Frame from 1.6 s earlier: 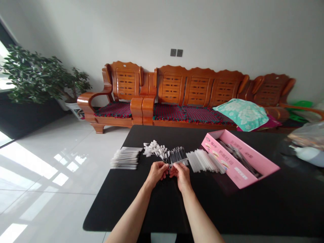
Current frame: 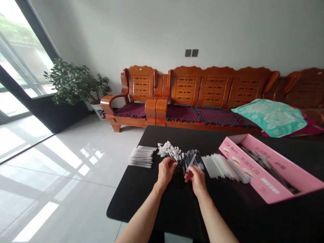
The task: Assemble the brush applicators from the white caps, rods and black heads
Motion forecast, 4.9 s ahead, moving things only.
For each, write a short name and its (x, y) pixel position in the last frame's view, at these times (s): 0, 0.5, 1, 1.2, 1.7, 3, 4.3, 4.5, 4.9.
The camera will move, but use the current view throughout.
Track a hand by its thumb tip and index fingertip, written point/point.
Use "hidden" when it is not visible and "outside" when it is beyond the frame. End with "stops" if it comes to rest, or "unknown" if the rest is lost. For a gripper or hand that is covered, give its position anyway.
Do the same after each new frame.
translucent tube barrel: (191, 163) (185, 163) (178, 163) (177, 163) (176, 164) (179, 166) hidden hidden hidden
left hand: (175, 163)/(175, 162) (163, 159)/(165, 157) (165, 156)/(167, 156) (167, 156)/(168, 156) (167, 155)/(169, 157) (168, 155)/(170, 155) (136, 151)/(135, 148) (153, 156)/(154, 153) (160, 161)/(162, 158)
right hand: (188, 165)/(189, 170) (187, 167)/(186, 169) (186, 168)/(185, 171) (186, 168)/(184, 171) (185, 168)/(184, 171) (189, 165)/(185, 170) (216, 165)/(215, 166) (225, 166)/(226, 167) (223, 167)/(224, 168)

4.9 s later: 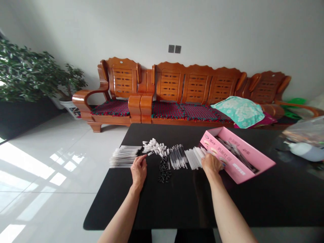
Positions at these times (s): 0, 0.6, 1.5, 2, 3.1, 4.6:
left hand: (144, 159)/(147, 156) (155, 160)/(156, 160) (169, 160)/(167, 160) (165, 158)/(165, 162) (161, 168)/(162, 171) (158, 163)/(160, 163)
right hand: (204, 158)/(205, 159) (180, 160)/(181, 164) (178, 162)/(178, 165) (179, 161)/(180, 165) (180, 152)/(180, 155) (179, 159)/(178, 161)

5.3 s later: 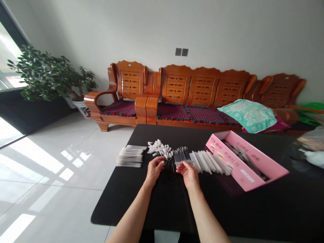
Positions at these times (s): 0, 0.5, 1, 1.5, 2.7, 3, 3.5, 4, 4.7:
left hand: (165, 161)/(166, 160) (166, 162)/(166, 161) (168, 162)/(168, 162) (169, 163)/(168, 162) (170, 161)/(168, 163) (169, 161)/(167, 166) (170, 162)/(168, 164) (169, 161)/(168, 163) (160, 157)/(161, 155)
right hand: (183, 162)/(182, 163) (178, 162)/(178, 162) (176, 162)/(177, 162) stops

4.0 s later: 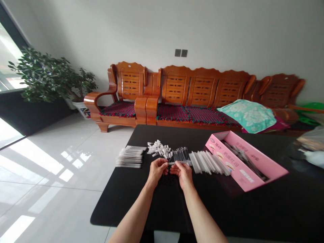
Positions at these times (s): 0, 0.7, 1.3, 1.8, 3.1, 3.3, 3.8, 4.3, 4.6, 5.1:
translucent tube barrel: (178, 163) (180, 162) (177, 162) (169, 160) (171, 161) (171, 161) (172, 161) (138, 148) (129, 148) (130, 147)
small white cap: hidden hidden (157, 155) (161, 152) (165, 151) (167, 152) (168, 154) hidden hidden hidden
left hand: (169, 161)/(168, 163) (160, 157)/(160, 156) (158, 156)/(158, 156) (162, 152)/(162, 151) (165, 150)/(168, 150) (167, 151)/(168, 151) (169, 153)/(171, 152) (138, 146)/(138, 144) (122, 145)/(122, 145) (123, 145)/(123, 145)
right hand: (176, 161)/(176, 164) (176, 161)/(176, 165) (175, 163)/(174, 164) (174, 164)/(170, 166) (174, 164)/(171, 167) (174, 164)/(171, 167) (175, 163)/(172, 167) (177, 162)/(173, 163) stops

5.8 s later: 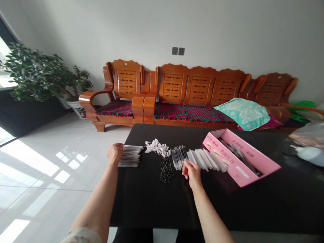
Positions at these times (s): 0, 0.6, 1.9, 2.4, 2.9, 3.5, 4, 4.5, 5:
translucent tube barrel: hidden (191, 155) (186, 160) (183, 162) (176, 162) (178, 162) (181, 162) (187, 163) (185, 164)
left hand: (122, 146)/(122, 146) (145, 153)/(148, 150) (162, 160)/(163, 159) (161, 161)/(161, 160) (165, 164)/(165, 163) (163, 164)/(164, 163) (159, 164)/(161, 163) (171, 165)/(170, 165) (168, 163)/(168, 163)
right hand: (185, 161)/(183, 163) (192, 160)/(191, 162) (181, 164)/(181, 167) (179, 164)/(180, 164) (173, 163)/(173, 163) (175, 162)/(175, 162) (179, 163)/(179, 163) (186, 164)/(184, 163) (184, 164)/(183, 163)

